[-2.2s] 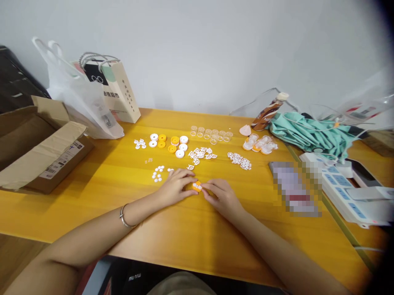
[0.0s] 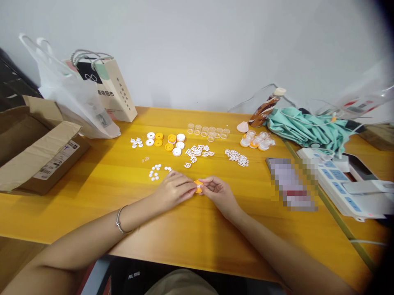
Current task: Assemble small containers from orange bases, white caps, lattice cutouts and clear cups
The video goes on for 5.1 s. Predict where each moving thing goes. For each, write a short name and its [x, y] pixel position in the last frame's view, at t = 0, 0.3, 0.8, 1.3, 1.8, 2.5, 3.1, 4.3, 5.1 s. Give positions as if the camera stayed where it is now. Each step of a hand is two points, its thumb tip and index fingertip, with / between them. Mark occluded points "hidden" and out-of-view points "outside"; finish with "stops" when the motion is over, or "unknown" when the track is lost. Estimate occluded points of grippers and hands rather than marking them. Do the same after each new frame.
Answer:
white round cap: [177, 152] [177, 152] [177, 152] [178, 151] [187, 157] [198, 177] [201, 185] [199, 192] [197, 189]
small white disc: [201, 187] [201, 185] [201, 185] [204, 181] [207, 181] [208, 184] hidden hidden hidden
left hand: [195, 190]/[196, 188] [195, 191]/[197, 188] [192, 191]/[196, 188] [177, 157]/[178, 154] [184, 161]/[184, 161] [194, 182]/[200, 171] [198, 192]/[204, 180] [200, 201]/[200, 192] [198, 197]/[200, 186]
right hand: [199, 186]/[200, 183] [201, 186]/[201, 181] [199, 192]/[200, 180] [201, 186]/[201, 175] [204, 189]/[204, 175] [204, 192]/[206, 179] [202, 196]/[202, 179] [201, 199]/[200, 186] [197, 199]/[196, 184]

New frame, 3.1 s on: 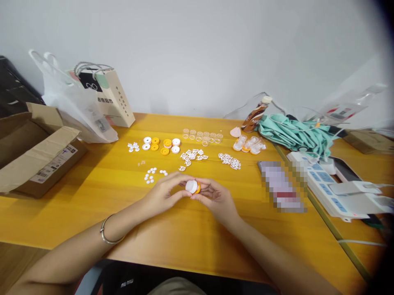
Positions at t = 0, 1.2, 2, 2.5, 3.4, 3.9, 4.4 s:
left hand: [189, 192]/[195, 181] [191, 202]/[192, 193] [190, 198]/[192, 188] [192, 199]/[192, 190] [187, 196]/[194, 188] [189, 196]/[196, 182] [192, 201]/[193, 178]
right hand: [193, 196]/[194, 181] [193, 200]/[193, 187] [189, 200]/[189, 186] [190, 199]/[189, 186] [198, 184]/[199, 182] [233, 166]/[235, 164] [231, 164]/[232, 165]

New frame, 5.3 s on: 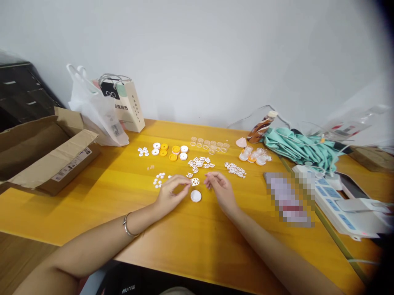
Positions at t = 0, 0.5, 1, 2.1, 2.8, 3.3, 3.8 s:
white lattice cutout: [195, 181] [191, 175] [194, 181] [195, 185] [195, 186] [200, 190] [195, 183]
white lattice cutout: hidden hidden [200, 180] [197, 185] [197, 186] [201, 190] [197, 183]
white lattice cutout: [190, 175] [190, 175] [190, 175] [190, 175] [190, 175] [189, 175] [198, 175]
right hand: [207, 174]/[204, 176] [197, 171]/[195, 173] [201, 183]/[201, 178] [196, 188]/[195, 182] [198, 185]/[198, 184] [192, 178]/[187, 174] [200, 177]/[194, 174]

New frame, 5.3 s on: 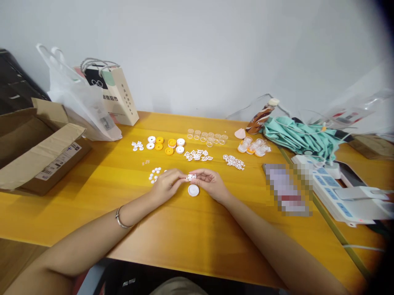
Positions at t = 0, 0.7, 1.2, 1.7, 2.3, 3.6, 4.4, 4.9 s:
white round cap: [193, 190] [193, 190] [193, 190] [192, 190] [190, 181] [203, 174] stops
white lattice cutout: [191, 176] [195, 174] [195, 187] [193, 189] [190, 178] [200, 168] [200, 171] [200, 172]
clear plastic cup: [190, 136] [190, 136] [190, 136] [190, 136] [190, 136] [192, 135] [197, 164] [197, 167]
left hand: [185, 180]/[188, 180] [192, 191]/[189, 180] [196, 198]/[193, 187] [196, 197]/[193, 188] [193, 189]/[192, 178] [192, 134]/[196, 126] [196, 168]/[196, 159] [198, 174]/[198, 165]
right hand: [191, 181]/[190, 174] [196, 175]/[196, 167] [196, 189]/[193, 187] [194, 191]/[190, 193] [199, 177]/[196, 171] [206, 178]/[204, 168] [206, 179]/[203, 170] [203, 181]/[201, 170]

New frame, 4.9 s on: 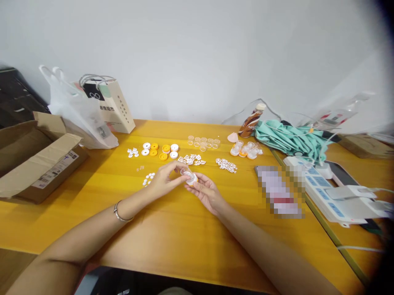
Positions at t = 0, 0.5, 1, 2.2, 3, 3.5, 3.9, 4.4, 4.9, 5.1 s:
left hand: [188, 177]/[188, 169] [189, 177]/[188, 168] [189, 173]/[190, 167] [187, 173]/[191, 167] [185, 172]/[192, 164] [189, 177]/[189, 168] [188, 175]/[188, 160] [189, 177]/[188, 168] [187, 174]/[189, 163] [186, 172]/[190, 165]

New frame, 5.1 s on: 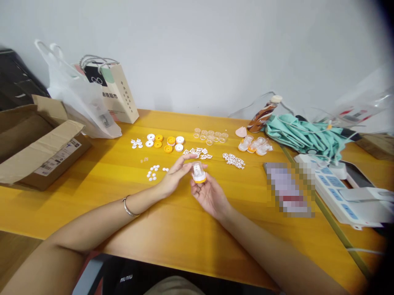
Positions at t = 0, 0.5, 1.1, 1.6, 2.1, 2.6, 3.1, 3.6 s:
left hand: [194, 166]/[198, 159] [198, 171]/[199, 164] [196, 169]/[199, 164] [198, 172]/[199, 167] [199, 176]/[200, 170] [200, 176]/[196, 171] [200, 177]/[201, 177] [203, 179]/[203, 175]
right hand: [204, 173]/[198, 171] [203, 175]/[197, 171] [204, 172]/[198, 172] [203, 174]/[196, 172] [201, 177]/[200, 172] [199, 178]/[202, 174] [208, 169]/[196, 178] [209, 167]/[202, 187]

